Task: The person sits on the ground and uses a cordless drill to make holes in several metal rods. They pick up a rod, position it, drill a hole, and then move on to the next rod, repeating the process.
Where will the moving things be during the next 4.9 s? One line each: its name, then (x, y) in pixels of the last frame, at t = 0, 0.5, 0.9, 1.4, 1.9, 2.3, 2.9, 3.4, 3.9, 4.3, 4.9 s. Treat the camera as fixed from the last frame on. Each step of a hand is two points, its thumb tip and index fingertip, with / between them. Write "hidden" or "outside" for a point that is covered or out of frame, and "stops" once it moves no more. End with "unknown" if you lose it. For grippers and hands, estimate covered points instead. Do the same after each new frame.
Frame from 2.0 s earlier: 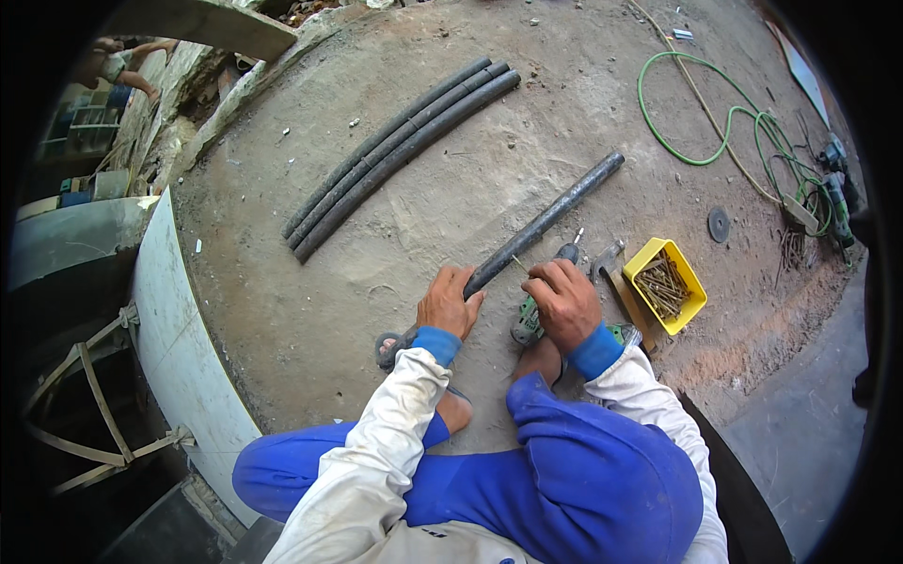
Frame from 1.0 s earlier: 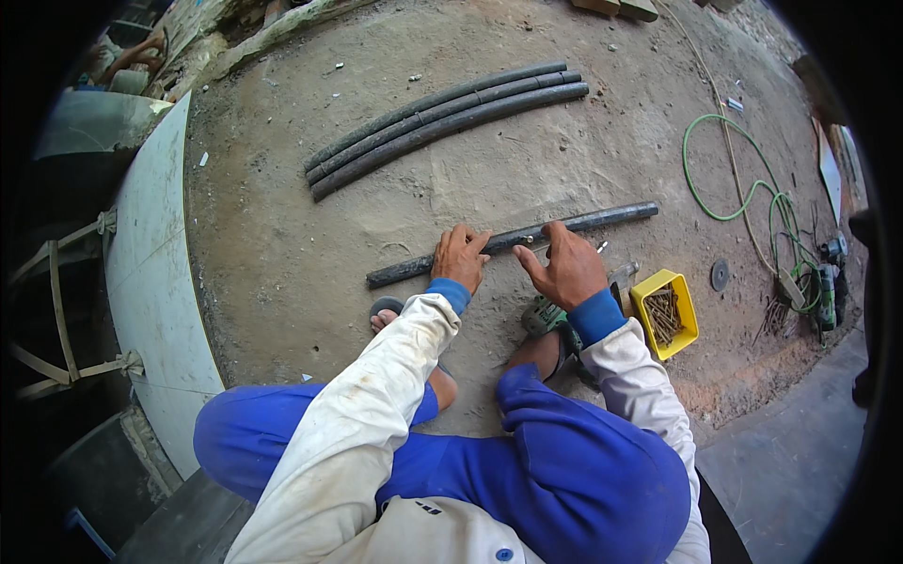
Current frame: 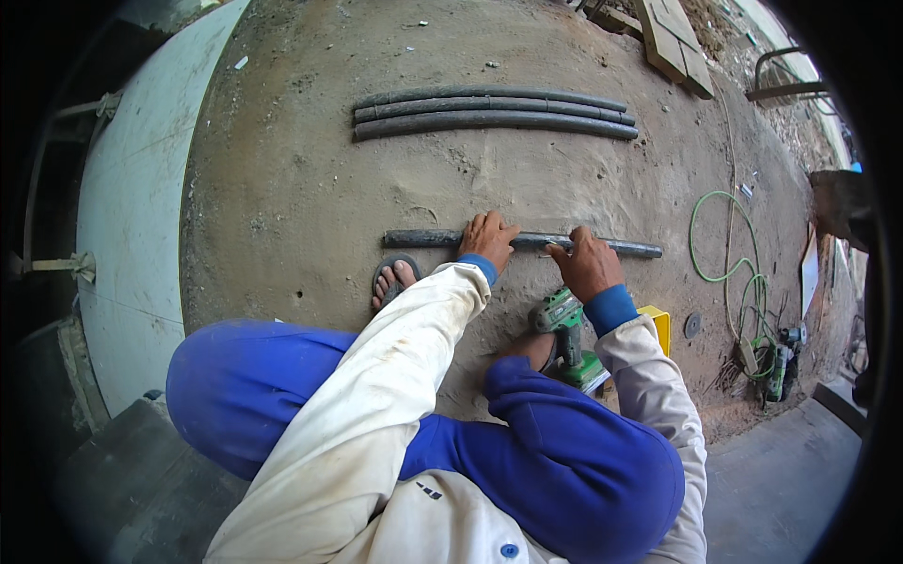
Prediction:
short dark pipe: (525, 241) (515, 246) (515, 245) (528, 249) (533, 246) (540, 250) (543, 248) (537, 252) (520, 251) (531, 251) (526, 245)
long brass-colored screw: (542, 248) (538, 250) (528, 249) (540, 241) (540, 243) hidden hidden hidden (536, 248) (644, 222) (668, 287)
left hand: (506, 250)/(516, 232) (491, 254)/(500, 236) (486, 244)/(492, 236) (533, 244)/(537, 235) (524, 246)/(528, 236) (526, 249)/(521, 240) (520, 246)/(519, 241) (517, 249)/(516, 244) (511, 262)/(516, 243) (526, 259)/(525, 243) (522, 209)/(507, 211)
right hand: (561, 245)/(575, 246) (547, 252)/(555, 248) (538, 243)/(549, 244) (549, 258)/(549, 244) (552, 243)/(557, 238) (538, 252)/(544, 247) (530, 256)/(533, 253) (535, 248)/(541, 248) (544, 263)/(556, 272) (654, 234)/(660, 249) (604, 304)/(614, 294)

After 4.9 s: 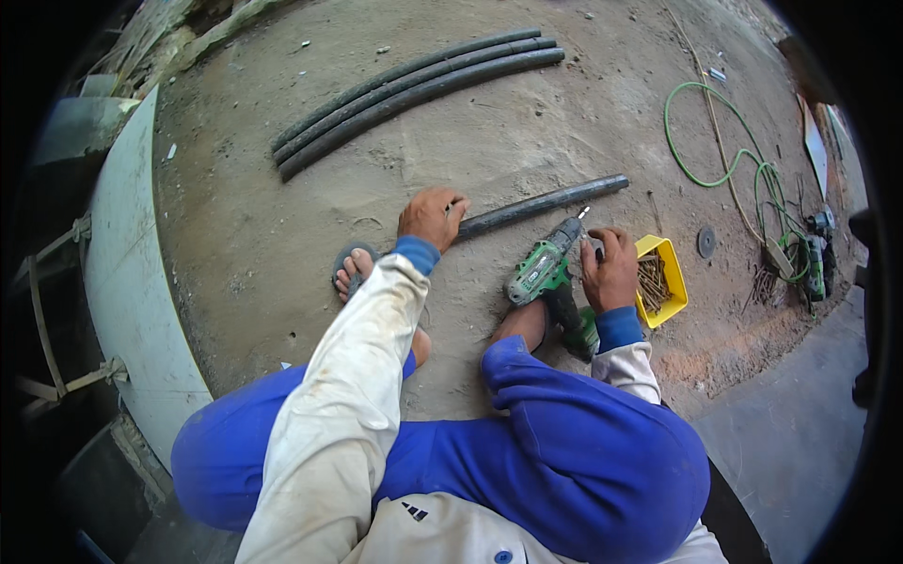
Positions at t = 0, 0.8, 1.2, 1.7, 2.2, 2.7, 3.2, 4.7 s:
thin steel nail: hidden hidden hidden hidden hidden (280, 256) (544, 278) (487, 225)
green cordless drill: (543, 265) hidden hidden (571, 301) (573, 256) (577, 249) stops
left hand: (460, 183)/(450, 189) (334, 366)/(332, 362) (352, 385)/(351, 378) (371, 239)/(359, 236) (389, 265)/(380, 262) (284, 269)/(287, 256) (471, 234)/(469, 214) (485, 237)/(484, 216)
right hand: (593, 249)/(602, 235) (439, 237)/(446, 201) (400, 229)/(398, 204) (595, 324)/(603, 277) (589, 305)/(599, 275) (566, 342)/(571, 334) (556, 282)/(557, 274) (500, 228)/(497, 217)

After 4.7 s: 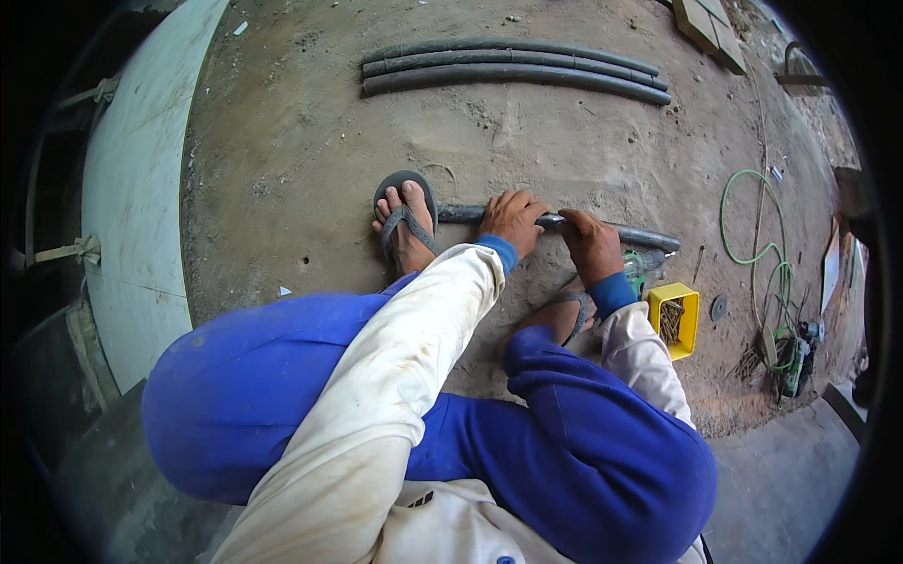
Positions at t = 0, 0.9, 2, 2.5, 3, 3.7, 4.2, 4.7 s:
short dark pipe: (545, 221) (559, 223) (547, 205) (548, 200) stops
thin steel nail: (552, 219) (536, 217) (596, 264) (594, 221) (581, 223) (554, 197) stops
left hand: (540, 228)/(547, 209) (540, 224)/(545, 216) (521, 211)/(525, 188) (524, 205)/(545, 189) (511, 204)/(550, 203) (527, 204)/(546, 192) stops
right hand: (564, 226)/(563, 215) (596, 306)/(635, 284) (606, 261)/(603, 258) (633, 216)/(632, 215) (599, 225)/(602, 224) (565, 194)/(568, 189) unknown

